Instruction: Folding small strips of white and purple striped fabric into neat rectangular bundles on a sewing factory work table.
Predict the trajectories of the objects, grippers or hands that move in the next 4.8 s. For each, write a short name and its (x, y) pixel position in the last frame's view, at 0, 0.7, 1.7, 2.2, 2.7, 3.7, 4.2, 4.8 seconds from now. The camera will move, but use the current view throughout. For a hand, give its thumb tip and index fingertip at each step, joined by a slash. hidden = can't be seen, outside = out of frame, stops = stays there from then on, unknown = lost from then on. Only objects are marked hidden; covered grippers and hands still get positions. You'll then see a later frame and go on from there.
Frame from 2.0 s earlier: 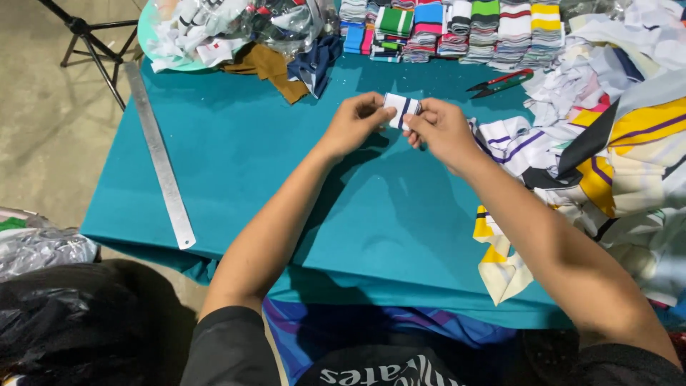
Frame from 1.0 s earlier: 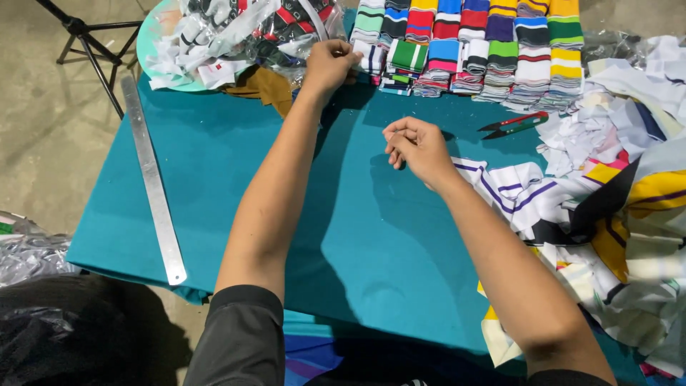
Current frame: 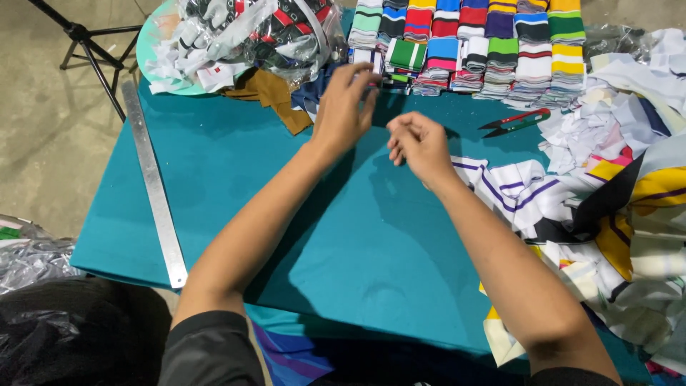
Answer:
long white fabric strip with purple stripe: (510, 199) (510, 199) (497, 201) (525, 210) (428, 222) (432, 210) (398, 211) (444, 210)
left hand: (375, 89)/(378, 78) (480, 261)/(488, 234) (432, 205)/(443, 190) (496, 219)/(503, 220) (362, 222)/(361, 222) (377, 175)/(355, 190) (391, 188)/(380, 201) (441, 212)/(458, 154)
right hand: (392, 126)/(387, 131) (438, 218)/(433, 200) (515, 277)/(520, 265) (524, 269)/(520, 258) (551, 258)/(548, 241) (552, 248)/(559, 226) (412, 196)/(409, 195) (433, 233)/(424, 194)

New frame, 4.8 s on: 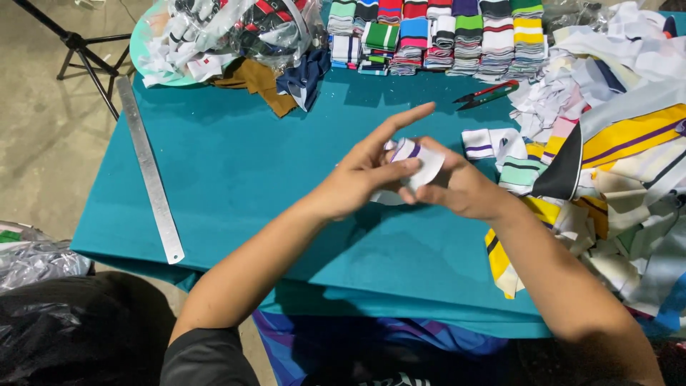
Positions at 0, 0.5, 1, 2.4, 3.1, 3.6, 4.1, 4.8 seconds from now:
long white fabric strip with purple stripe: (416, 163) (426, 153) (437, 178) (391, 141) (407, 142) (385, 157) (371, 159) (346, 152)
left hand: (413, 167)/(426, 112) (391, 123)/(402, 119) (413, 165)/(396, 115) (355, 117)/(366, 131) (350, 108)/(353, 104) (346, 101)/(328, 128) (286, 122)/(266, 129) (401, 170)/(397, 164)
right hand: (410, 190)/(400, 156) (467, 170)/(443, 168) (418, 152)/(404, 145) (407, 165)/(402, 145) (438, 142)/(444, 166) (425, 161)/(419, 146) (478, 184)/(482, 163) (446, 194)/(445, 189)

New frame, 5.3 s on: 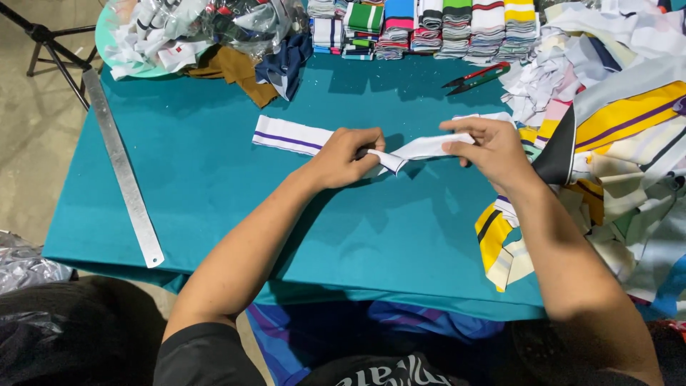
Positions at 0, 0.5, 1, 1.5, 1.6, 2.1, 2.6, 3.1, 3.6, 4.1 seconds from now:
long white fabric strip with purple stripe: (325, 144) (332, 144) (345, 152) (339, 151) (340, 151) (340, 152) (341, 152) (411, 138) (380, 169) (401, 198)
left hand: (377, 158)/(374, 161) (401, 155)/(399, 146) (422, 162)/(420, 159) (426, 151)/(416, 156) (425, 148)/(412, 156) (423, 145)/(430, 143) (422, 144)/(416, 139) (389, 143)/(383, 138) (270, 191)/(254, 204) (304, 202)/(301, 193)
right hand: (447, 145)/(442, 124) (443, 148)/(441, 130) (442, 151)/(438, 121) (440, 129)/(430, 121) (437, 131)/(432, 113) (435, 129)/(437, 121) (423, 136)/(426, 130) (483, 107)/(483, 107) (520, 136)/(513, 143) (499, 171)/(494, 171)

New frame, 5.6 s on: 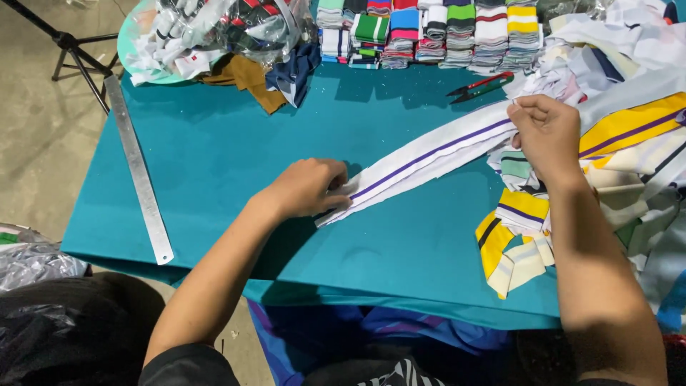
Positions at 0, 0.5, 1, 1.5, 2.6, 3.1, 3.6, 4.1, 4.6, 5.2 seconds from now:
long white fabric strip with purple stripe: (420, 162) (406, 141) (404, 148) (409, 144) (404, 150) (405, 149) (404, 149) (409, 149) (408, 164) (407, 160)
left hand: (349, 204)/(336, 190) (318, 148)/(316, 140) (318, 154)/(317, 150) (317, 153)/(318, 149) (320, 152)/(320, 149) stops
right hand: (508, 108)/(512, 100) (513, 112)/(509, 108) (508, 110)/(505, 108) (513, 111)/(507, 108) (501, 122)/(495, 119) (499, 122)/(499, 114) (501, 120)/(495, 116) (511, 119)/(502, 115) (505, 152)/(504, 146) (502, 133)/(492, 133)

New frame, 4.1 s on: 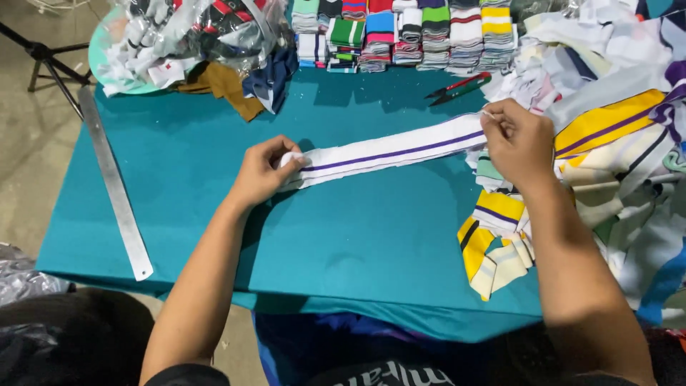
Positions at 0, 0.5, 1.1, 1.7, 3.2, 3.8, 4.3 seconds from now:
long white fabric strip with purple stripe: (389, 151) (389, 166) (388, 163) (386, 163) (398, 145) (407, 152) (406, 161)
right hand: (490, 118)/(481, 114) (485, 152)/(484, 145) (481, 133)/(471, 133) (478, 139)/(466, 137) (507, 133)/(508, 138) (518, 138)/(520, 130) (514, 127)/(513, 123)

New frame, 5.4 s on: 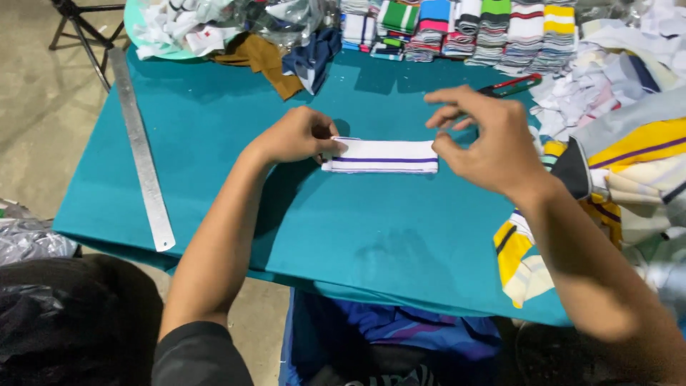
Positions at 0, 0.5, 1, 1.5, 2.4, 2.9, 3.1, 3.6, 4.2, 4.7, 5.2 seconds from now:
long white fabric strip with purple stripe: (383, 157) (426, 181) (396, 163) (402, 163) (410, 165) (404, 165) (406, 170) (416, 155) (420, 138) (423, 133) (425, 150)
left hand: (341, 151)/(339, 147) (400, 144)/(410, 145) (378, 150)/(379, 150) (374, 151)/(376, 149) (372, 150)/(374, 149) (366, 141)/(371, 142) (366, 141)/(372, 143) (375, 115)/(396, 120) (372, 122)/(389, 119) (375, 130)/(385, 116) (376, 139)/(383, 123)
right hand: (444, 135)/(422, 101) (459, 169)/(446, 167) (406, 175)/(415, 143) (431, 172)/(431, 148) (447, 171)/(445, 160) (456, 169)/(449, 165) (451, 169)/(448, 162) (422, 163)/(438, 105) (459, 149)/(453, 137) (468, 144)/(462, 138) (468, 152)/(464, 150)

